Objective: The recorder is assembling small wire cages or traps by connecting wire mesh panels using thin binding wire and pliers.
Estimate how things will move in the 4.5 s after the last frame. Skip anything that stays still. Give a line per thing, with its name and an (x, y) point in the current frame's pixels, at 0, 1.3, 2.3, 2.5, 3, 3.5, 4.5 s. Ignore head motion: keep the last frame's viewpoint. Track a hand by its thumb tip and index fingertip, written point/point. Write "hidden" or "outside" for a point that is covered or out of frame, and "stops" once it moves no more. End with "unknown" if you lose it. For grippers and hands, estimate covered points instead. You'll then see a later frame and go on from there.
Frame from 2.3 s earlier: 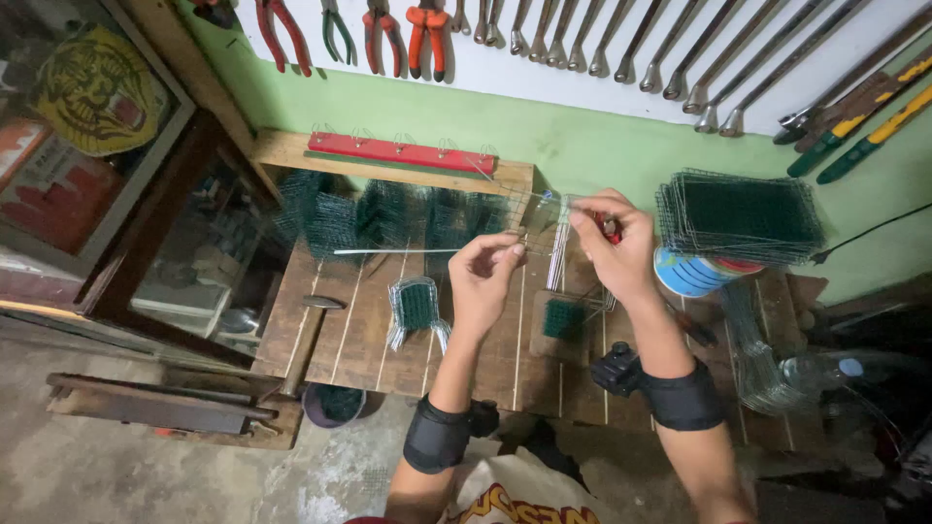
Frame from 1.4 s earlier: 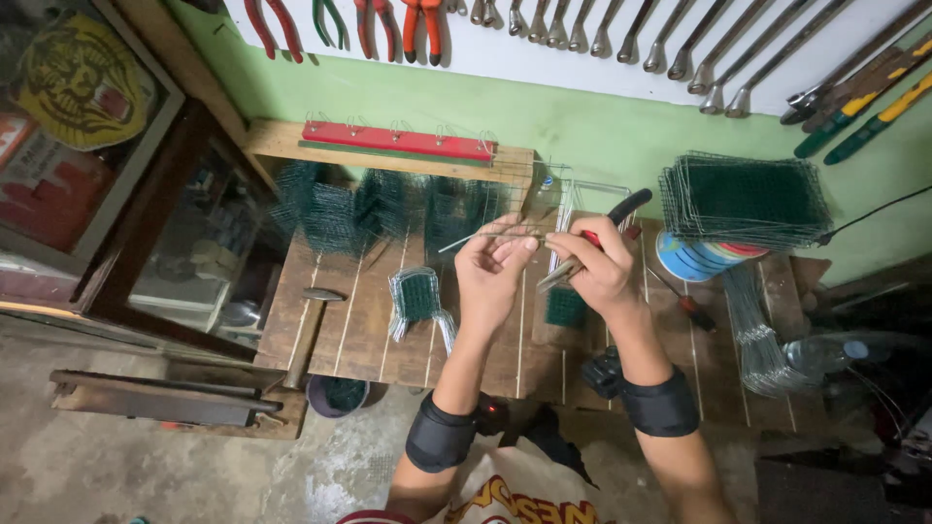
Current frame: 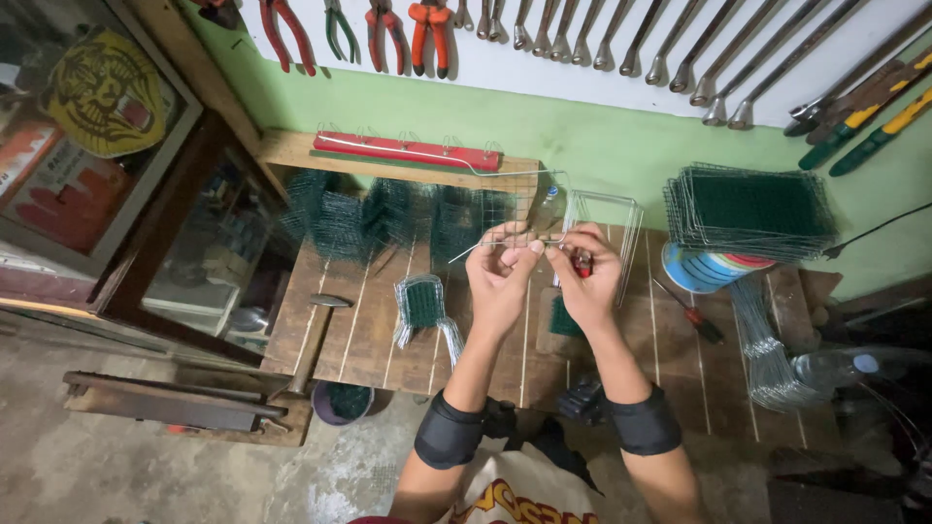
bent wire frame with mesh panel: (510, 208) (500, 216) (495, 252) (494, 233) (495, 218) stops
red-handled pliers: (580, 261) (551, 263) (538, 263) (537, 258) (566, 246) (576, 233) (555, 257)
left hand: (535, 248)/(523, 226) (529, 251)/(514, 230) (523, 255)/(518, 250) (520, 250)/(512, 232) (529, 254)/(519, 231) (530, 257)/(515, 218) (530, 258)/(519, 232)
right hand: (548, 251)/(557, 242) (549, 265)/(551, 250) (543, 259)/(540, 287) (536, 255)/(536, 266) (541, 249)/(551, 229) (541, 253)/(553, 228) (546, 253)/(551, 251)

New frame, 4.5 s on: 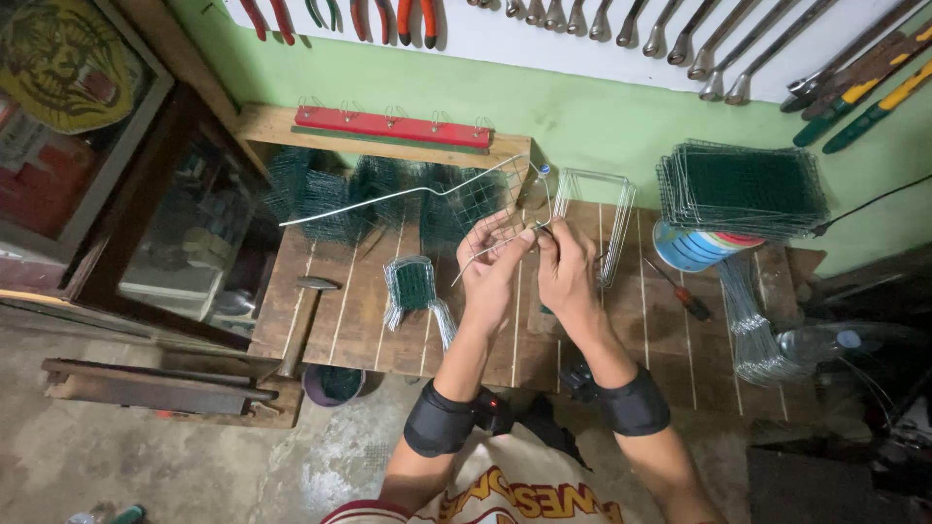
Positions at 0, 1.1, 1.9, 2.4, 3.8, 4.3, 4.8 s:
bent wire frame with mesh panel: (492, 198) (490, 200) (549, 226) (575, 184) (546, 183) (554, 190) (554, 195)
red-handled pliers: (550, 237) (542, 244) (599, 231) (600, 243) (547, 245) stops
left hand: (525, 238)/(513, 211) (516, 232)/(503, 209) (510, 235)/(494, 184) (520, 229)/(523, 197) (525, 240)/(524, 214) (531, 239)/(530, 218) (529, 241)/(528, 220)
right hand: (542, 233)/(546, 230) (541, 247)/(549, 239) (580, 220)/(563, 222) (597, 215)/(587, 227) (547, 246)/(552, 235) (547, 243)/(537, 244) (545, 242)/(540, 246)

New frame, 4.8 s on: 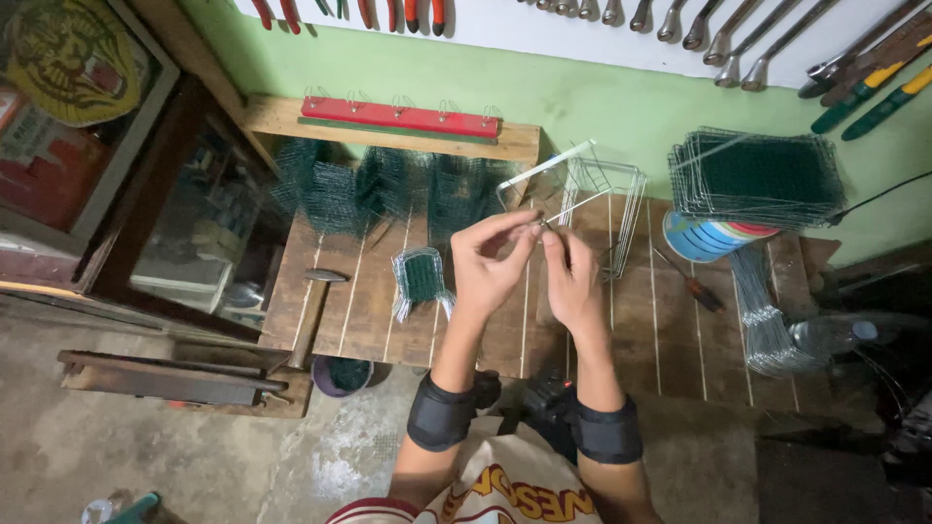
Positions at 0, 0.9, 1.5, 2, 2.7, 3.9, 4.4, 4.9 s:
bent wire frame with mesh panel: (559, 185) (581, 184) (587, 186) (593, 189) (525, 166) (502, 183) stops
red-handled pliers: (555, 237) (587, 208) (571, 237) (570, 239) (558, 234) (582, 242) (581, 244) (589, 244)
left hand: (534, 232)/(532, 211) (546, 246)/(548, 213) (546, 238)/(545, 214) (546, 231)/(549, 216) (520, 215)/(512, 194) (535, 222)/(528, 189) stops
right hand: (550, 233)/(546, 237) (552, 245)/(574, 212) (544, 231)/(565, 229) (552, 228)/(559, 225) (535, 230)/(552, 224) (578, 218)/(565, 227) (577, 221)/(562, 224) (559, 232)/(561, 216)

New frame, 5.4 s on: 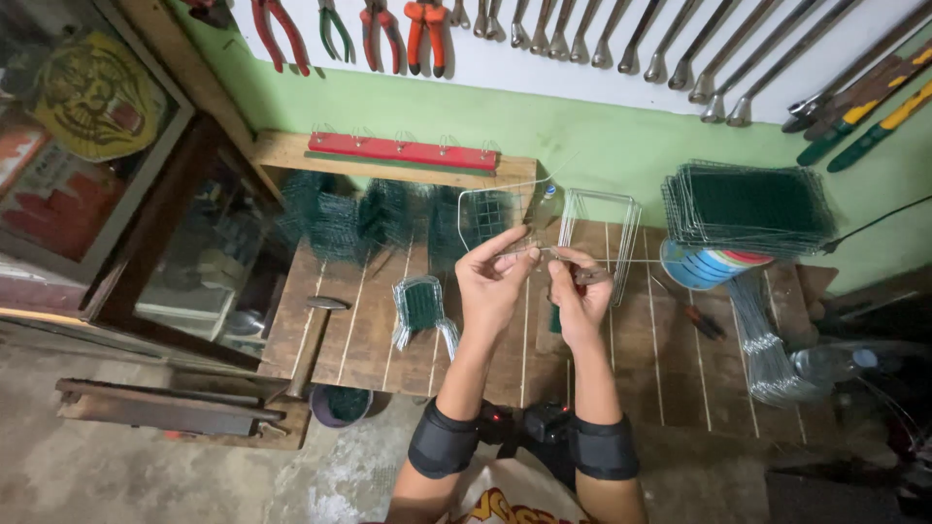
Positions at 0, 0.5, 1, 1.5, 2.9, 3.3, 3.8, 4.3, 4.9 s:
bent wire frame with mesh panel: (499, 220) (508, 219) (518, 224) (503, 218) (521, 236) (491, 207) (501, 216) (513, 215) (502, 218)
red-handled pliers: (585, 277) (588, 278) (595, 275) (579, 259) (554, 277) (556, 246) (588, 226) (594, 223) (576, 252)
left hand: (533, 255)/(525, 228) (543, 257)/(534, 230) (550, 259)/(546, 238) (533, 247)/(528, 228) (528, 240)/(540, 233) (528, 239)/(518, 214) (540, 252)/(529, 224) (548, 255)/(539, 223) (546, 254)/(532, 227)
right hand: (555, 265)/(557, 251) (557, 260)/(558, 255) (570, 258)/(571, 256) (558, 248)/(552, 244) (560, 240)/(546, 269) (547, 244)/(545, 239) (558, 258)/(566, 232) (565, 247)/(576, 227) (563, 244)/(569, 241)

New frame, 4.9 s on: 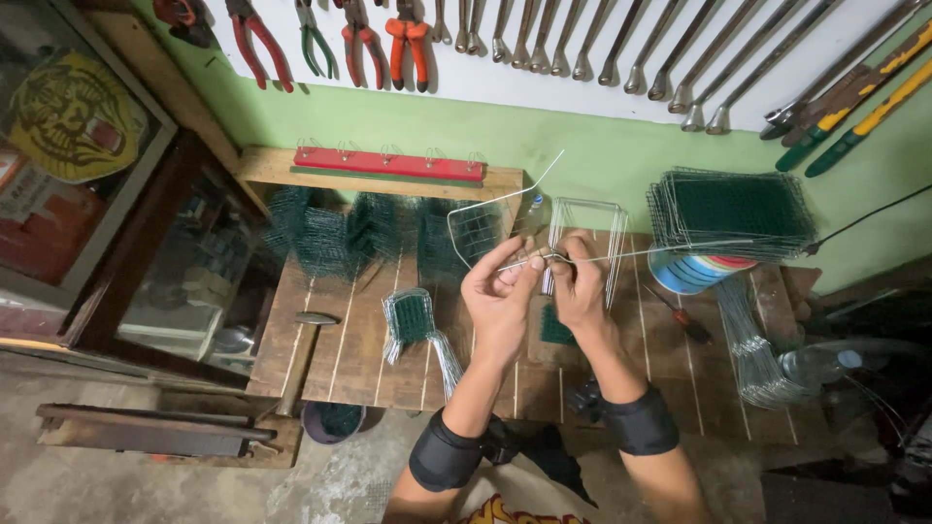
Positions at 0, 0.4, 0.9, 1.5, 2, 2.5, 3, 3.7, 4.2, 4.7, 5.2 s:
bent wire frame with mesh panel: (491, 230) (493, 240) (503, 226) (515, 217) (497, 221) (486, 227) (501, 228) (592, 231) (606, 228) (614, 230) (597, 232)
red-handled pliers: (565, 262) (552, 269) (592, 239) (605, 235) (583, 251) (575, 288) (595, 281) (647, 289) (655, 286) stops
left hand: (536, 265)/(521, 238) (527, 261)/(521, 247) (536, 265)/(524, 231) (546, 257)/(537, 225) (548, 254)/(541, 232) (533, 257)/(521, 232) (546, 262)/(535, 235) (573, 264)/(566, 223) (596, 275)/(595, 234) (605, 270)/(593, 235) (595, 265)/(595, 232)
right hand: (553, 254)/(558, 251) (548, 267)/(536, 279) (551, 269)/(566, 238) (562, 259)/(582, 236) (559, 251)/(583, 244) (553, 278)/(563, 278) (565, 260)/(566, 256) (629, 271)/(632, 268) (646, 262)/(637, 271) (649, 269)/(641, 262) (635, 265)/(618, 266)

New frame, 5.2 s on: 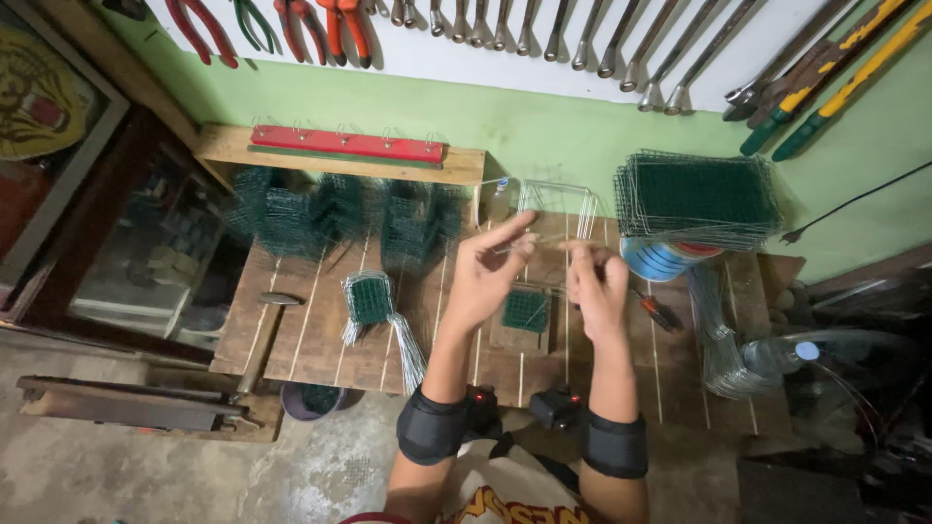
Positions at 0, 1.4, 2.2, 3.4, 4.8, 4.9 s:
red-handled pliers: (600, 272) (571, 254) (587, 250) (594, 239) (575, 261) (569, 256)
left hand: (528, 249)/(530, 215) (540, 241)/(545, 214) (550, 243)/(549, 207) (550, 262)/(551, 221) (553, 254)/(553, 221) (552, 247)/(555, 221)
right hand: (577, 249)/(562, 251) (556, 247)/(560, 248) (565, 247)/(574, 246) (569, 258)/(578, 235) (557, 254)/(568, 255) (560, 250)/(557, 251)

